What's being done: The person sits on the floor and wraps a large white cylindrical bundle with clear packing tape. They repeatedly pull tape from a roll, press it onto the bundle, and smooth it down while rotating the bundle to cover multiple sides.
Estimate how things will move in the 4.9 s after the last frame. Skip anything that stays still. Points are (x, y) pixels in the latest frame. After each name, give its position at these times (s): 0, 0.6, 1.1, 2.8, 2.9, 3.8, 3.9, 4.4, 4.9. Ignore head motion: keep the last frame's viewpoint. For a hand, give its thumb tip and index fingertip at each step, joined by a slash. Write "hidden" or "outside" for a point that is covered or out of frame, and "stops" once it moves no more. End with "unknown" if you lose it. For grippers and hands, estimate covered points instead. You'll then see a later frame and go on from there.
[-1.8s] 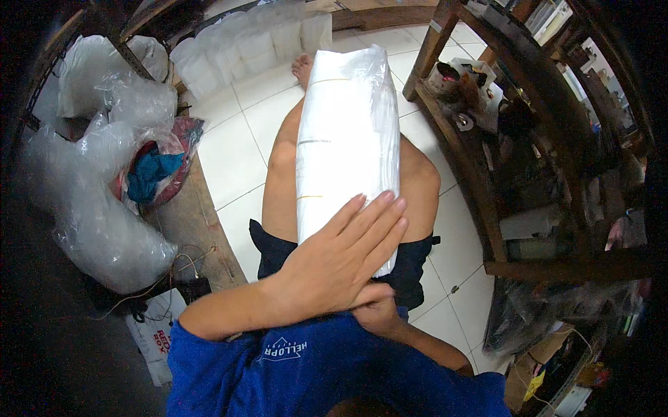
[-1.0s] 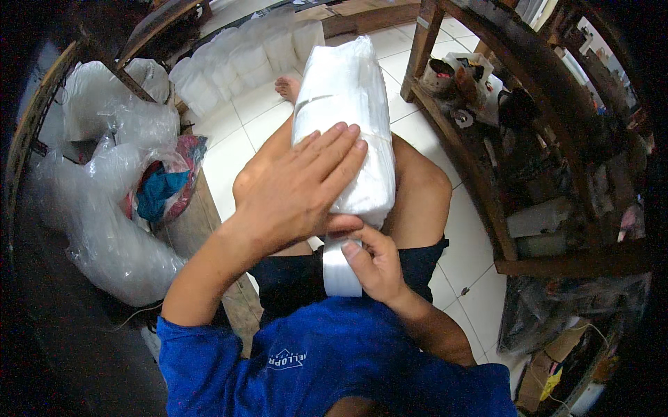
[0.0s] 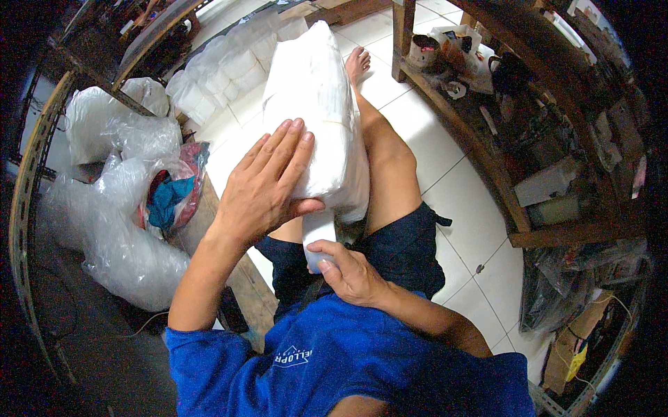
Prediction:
large white plastic-wrapped bundle: (315, 125) (306, 129) (303, 125) (252, 132) (264, 131) (285, 121) stops
roll of clear packing tape: (320, 248) (328, 253) (331, 254) (347, 262) (348, 261) (348, 257) (349, 254) (352, 240) (346, 230)
left hand: (316, 212)/(303, 133) (298, 226)/(320, 197) (314, 229)/(335, 204) (339, 231)/(334, 224) (339, 235)/(333, 228) (338, 233)/(330, 223) (336, 233)/(326, 222) (323, 227)/(318, 221) (340, 241)/(344, 230)
right hand: (322, 261)/(313, 242) (327, 250)/(323, 237) (327, 255)/(322, 240) (306, 317)/(307, 303) (308, 299)/(305, 286) (300, 266)/(310, 252) (299, 271)/(307, 253) (285, 297)/(254, 290) (304, 293)/(267, 274)

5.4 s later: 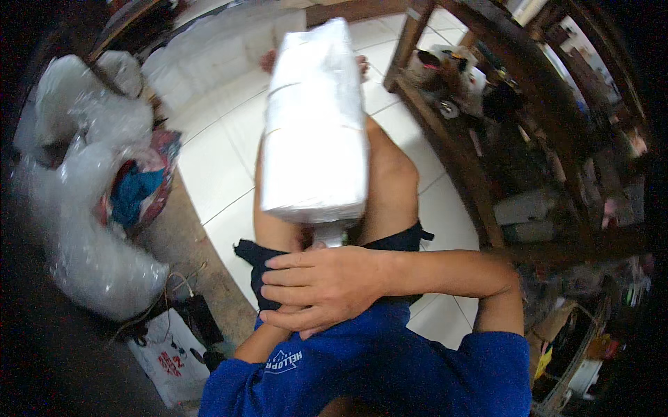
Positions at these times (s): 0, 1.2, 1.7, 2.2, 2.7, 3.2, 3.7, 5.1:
roll of clear packing tape: (329, 240) (336, 261) (340, 263) (341, 268) (343, 268) (347, 271) (347, 272) (289, 275)
small blade with white-wrapped handle: hidden (478, 124) (430, 254) (359, 247) (357, 241) (357, 241) (356, 278) (477, 129)
left hand: (316, 245)/(312, 236) (331, 244)/(344, 236) (342, 235)/(357, 239) (339, 237)/(356, 246) (341, 237)/(358, 247) (346, 240)/(360, 248) (348, 248)/(358, 253) (271, 263)/(285, 259)
right hand: (309, 340)/(271, 314) (475, 134)/(478, 124) (440, 269)/(440, 242) (396, 263)/(371, 235) (384, 256)/(377, 237) (373, 259)/(383, 247) (378, 282)/(377, 270) (472, 137)/(475, 134)

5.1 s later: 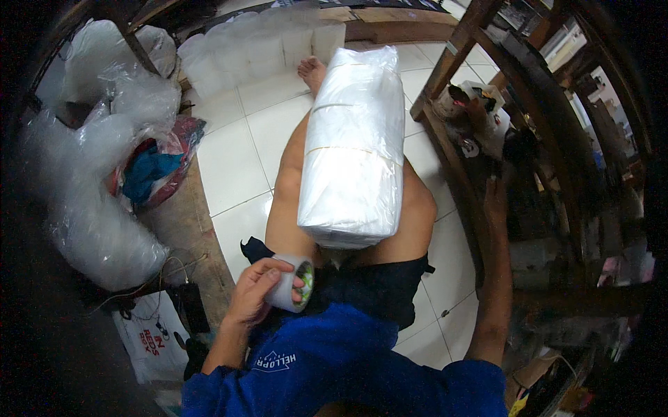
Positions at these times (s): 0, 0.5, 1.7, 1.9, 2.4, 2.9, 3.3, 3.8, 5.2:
roll of clear packing tape: (290, 284) (267, 258) (214, 247) (213, 244) (202, 207) (265, 141) (323, 160) (359, 158) (424, 179)
left hand: (276, 269)/(289, 267) (250, 251)/(260, 238) (180, 240)/(189, 227) (177, 237)/(187, 224) (128, 201)/(145, 166) (231, 116)/(250, 115) (236, 161)/(245, 154) (256, 178)/(259, 167) (302, 156)/(298, 142)
right hand: (489, 179)/(492, 177) (484, 186)/(491, 179) (280, 327)/(229, 320) (258, 224)/(224, 111) (273, 253)/(222, 100) (288, 173)/(190, 107) (360, 161)/(290, 101) (367, 154)/(315, 106) (455, 184)/(388, 123)

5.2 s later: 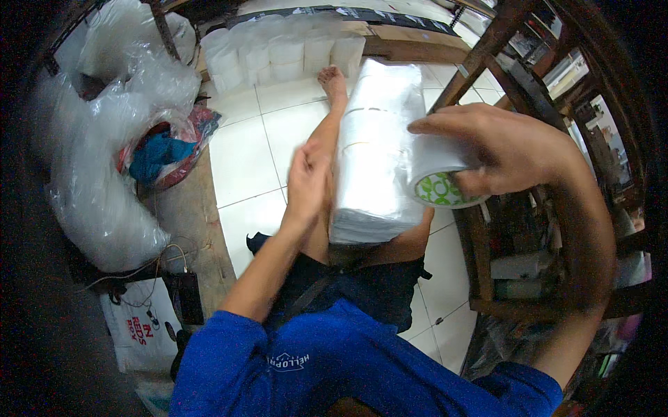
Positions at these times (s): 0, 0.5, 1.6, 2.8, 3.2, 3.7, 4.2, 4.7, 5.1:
large white plastic-wrapped bundle: (378, 153) (365, 146) (375, 135) (355, 140) (366, 146) stops
roll of clear packing tape: (447, 175) (446, 182) (413, 209) (398, 216) (412, 214) (409, 215) (414, 225) (417, 229) (419, 219)
small blade with white-wrapped handle: hidden hidden hidden hidden (489, 207) (489, 207) (485, 187) (482, 170) (454, 185)
left hand: (329, 152)/(324, 140) (403, 122)/(401, 113) (398, 190)/(406, 139) (363, 225)/(376, 185) (400, 250)/(393, 231) (396, 206)/(396, 207) (408, 210)/(398, 211) (406, 215)/(399, 201) (408, 207)/(405, 188)
right hand: (471, 181)/(420, 127) (448, 206)/(423, 167) (412, 232)/(404, 198) (394, 240)/(413, 175) (409, 243)/(438, 176) (440, 216)/(451, 174) (479, 201)/(485, 188) (479, 178)/(480, 169) (465, 199)/(454, 178)

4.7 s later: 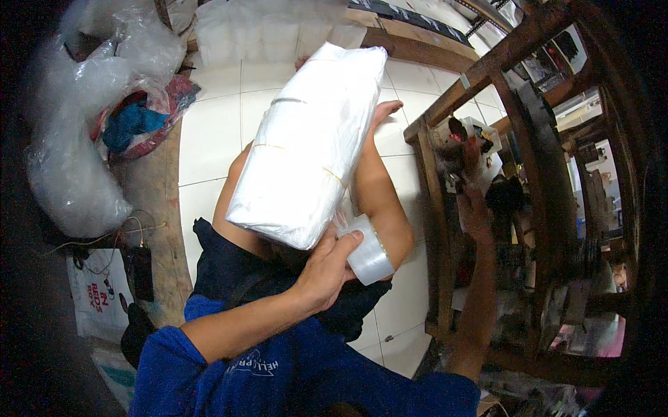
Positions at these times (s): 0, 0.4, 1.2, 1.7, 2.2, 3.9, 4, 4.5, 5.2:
large white plastic-wrapped bundle: (308, 148) (308, 148) (308, 148) (308, 148) (308, 148) (350, 170) (349, 172) (349, 168) (337, 153)
roll of clear packing tape: (366, 250) (370, 240) (388, 256) (392, 257) (345, 309) (382, 60) (388, 66) (403, 72) (441, 141)
small blade with white-wrapped handle: (462, 190) (421, 208) (376, 228) (376, 227) hidden (369, 28) (374, 35) (403, 47) (457, 134)
left hand: (355, 235)/(353, 215) (358, 225)/(362, 201) (362, 232)/(371, 216) (368, 234)/(377, 225) (358, 301)/(371, 288) (314, 80)/(332, 91) (325, 83)/(344, 98) (308, 78)/(311, 86) (354, 152)/(317, 79)
right hand: (458, 198)/(460, 188) (427, 230)/(419, 202) (391, 237)/(386, 231) (397, 236)/(397, 231) (432, 170)/(456, 140) (389, 49)/(372, 23) (397, 56)/(383, 31) (417, 71)/(398, 36) (445, 151)/(438, 104)

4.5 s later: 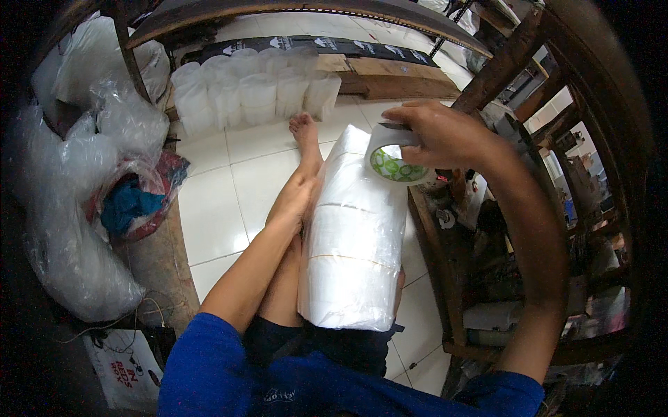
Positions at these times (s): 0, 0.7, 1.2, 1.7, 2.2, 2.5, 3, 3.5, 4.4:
large white plastic-wrapped bundle: (355, 235) (350, 230) (354, 226) (316, 223) (316, 220) (313, 218) (314, 228) stops
roll of clear packing tape: (400, 155) (436, 201) (395, 203) (378, 199) (383, 198) (380, 203) (378, 193) (393, 196) (387, 197)
small blade with white-wrapped handle: (396, 126) (450, 188) (411, 198) (390, 188) hidden hidden hidden hidden (422, 178)
left hand: (307, 161)/(308, 162) (365, 233)/(319, 166) (394, 196)/(375, 134) (362, 213)/(368, 159) (352, 210)/(362, 172) (348, 218)/(358, 172) (392, 253)/(383, 211) (375, 183)/(392, 169) (372, 188)/(377, 173)
right hand: (412, 153)/(391, 117) (440, 209)/(430, 167) (400, 214)/(399, 173) (384, 205)/(386, 165) (388, 208)/(388, 170) (384, 211)/(385, 173) (380, 214)/(387, 175) (394, 223)/(393, 183) (420, 190)/(417, 182)

